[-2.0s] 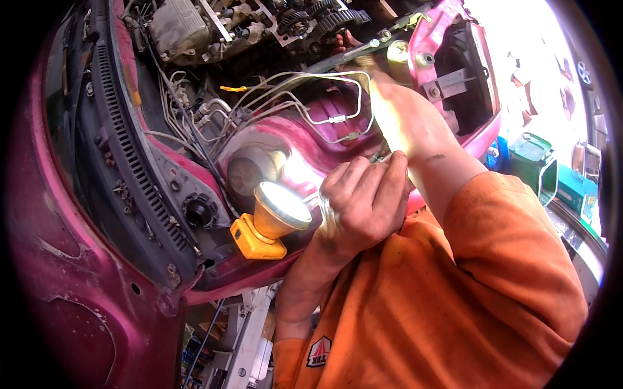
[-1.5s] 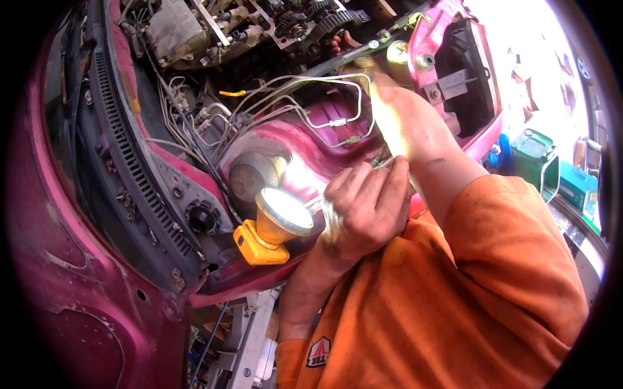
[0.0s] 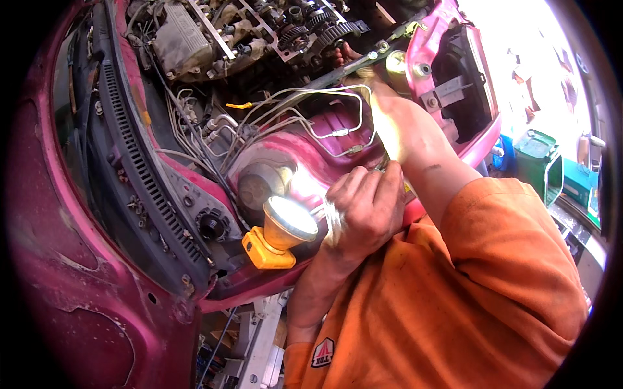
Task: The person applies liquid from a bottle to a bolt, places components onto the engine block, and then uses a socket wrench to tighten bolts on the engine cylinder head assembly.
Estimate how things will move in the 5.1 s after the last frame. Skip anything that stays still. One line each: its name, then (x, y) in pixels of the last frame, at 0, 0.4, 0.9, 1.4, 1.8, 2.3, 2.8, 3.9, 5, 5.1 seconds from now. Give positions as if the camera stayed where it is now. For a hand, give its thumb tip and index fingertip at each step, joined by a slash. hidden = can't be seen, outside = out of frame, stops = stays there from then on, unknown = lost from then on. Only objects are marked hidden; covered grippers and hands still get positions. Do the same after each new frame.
left hand: (393, 176)/(394, 162) (392, 175)/(392, 162) (394, 177)/(394, 164) (394, 179)/(394, 166) (395, 179)/(394, 165) (396, 179)/(395, 165) (390, 177)/(381, 183) (391, 173)/(383, 183) (461, 257)/(444, 175) (479, 281)/(483, 169)
right hand: (347, 43)/(338, 49) (345, 43)/(336, 49) (348, 43)/(338, 50) (347, 43)/(338, 52) (348, 43)/(337, 52) (347, 43)/(338, 50) (347, 44)/(338, 50) (345, 46)/(340, 47) (520, 106)/(496, 100) (530, 119)/(515, 110)

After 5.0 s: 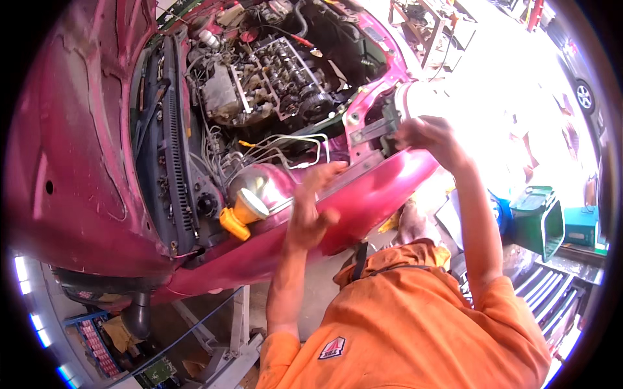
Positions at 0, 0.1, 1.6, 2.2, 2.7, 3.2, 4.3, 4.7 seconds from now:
left hand: (332, 207)/(338, 169) (344, 221)/(371, 165) (470, 41)/(478, 51) (435, 56)/(441, 64) (449, 70)/(456, 75) (389, 18)/(396, 29) (347, 3)/(349, 9) (348, 3)/(351, 7)
right hand: (415, 119)/(401, 124) (441, 132)/(431, 132) (491, 54)/(495, 49) (464, 17)/(471, 24) (428, 14)/(423, 14) outside outside outside

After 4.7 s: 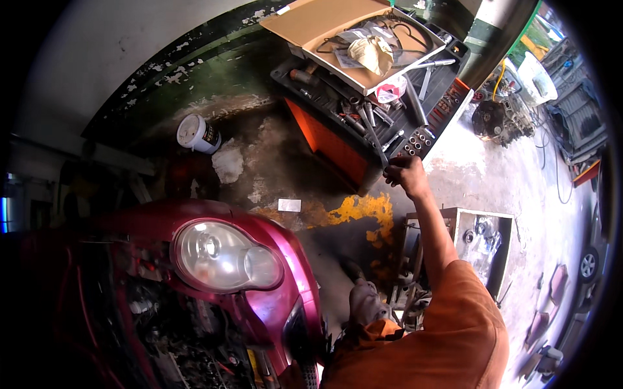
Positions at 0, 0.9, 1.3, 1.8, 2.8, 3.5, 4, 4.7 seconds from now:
long silver offset ring wrench: (376, 141) (332, 190) outside outside outside outside outside outside
left hand: (295, 354)/(294, 358) (308, 379)/(307, 382) outside outside outside/(242, 387) outside/(237, 388) (240, 388)/(236, 384) outside
right hand: (391, 167)/(388, 171) (357, 218)/(348, 208) outside outside outside outside outside outside

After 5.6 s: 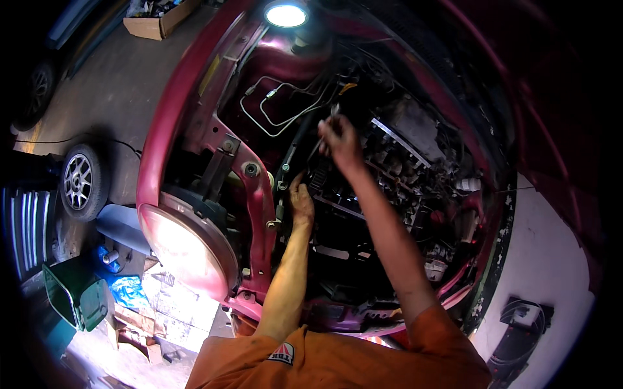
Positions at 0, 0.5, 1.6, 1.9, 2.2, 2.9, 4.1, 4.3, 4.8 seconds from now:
long silver offset ring wrench: (319, 143) (324, 138) (298, 206) (316, 137) (321, 176) (325, 150) (318, 147) (321, 140) (318, 146)
right hand: (320, 129)/(322, 131) (325, 119)/(324, 119) (294, 212)/(296, 203) (319, 112)/(319, 112) (316, 169)/(316, 168) (318, 145)/(323, 142) (319, 136)/(320, 137) (322, 124)/(324, 127) (320, 128)/(322, 127)

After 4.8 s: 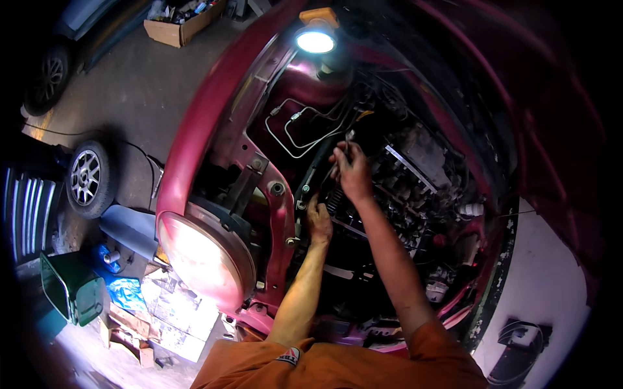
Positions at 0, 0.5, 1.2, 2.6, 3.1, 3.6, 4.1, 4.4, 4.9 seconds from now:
long silver offset ring wrench: (333, 169) (317, 225) (316, 227) (335, 164) (338, 162) (323, 206) (315, 226) (333, 166) (327, 201)
right hand: (336, 152)/(338, 151) (310, 225)/(314, 219) (311, 224)/(315, 218) (340, 147)/(338, 149) (341, 147)/(339, 151) (311, 200)/(318, 198) (307, 220)/(312, 217) (334, 143)/(336, 147) (319, 193)/(323, 190)

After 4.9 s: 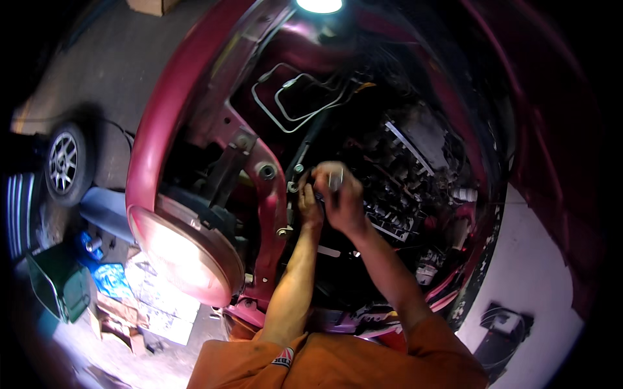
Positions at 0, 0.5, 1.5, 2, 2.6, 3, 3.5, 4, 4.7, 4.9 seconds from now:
long silver offset ring wrench: (326, 184) (324, 160) (315, 136) (306, 200) (305, 210) (333, 139) (331, 153) (306, 212) (316, 205) (330, 143)
left hand: (304, 191)/(308, 175) (308, 189)/(318, 175) (294, 180)/(297, 171) (295, 185)/(295, 175) (299, 194)/(303, 178) (311, 182)/(312, 170) (311, 183)/(311, 171) (313, 191)/(317, 176) (311, 189)/(315, 178) (311, 182)/(311, 170)
right hand: (317, 175)/(322, 171) (320, 164)/(322, 161) (315, 133)/(320, 135) (297, 200)/(301, 196) (301, 208)/(308, 201) (339, 125)/(334, 125) (330, 145)/(330, 144) (301, 202)/(304, 199) (306, 198)/(311, 193) (331, 131)/(331, 133)

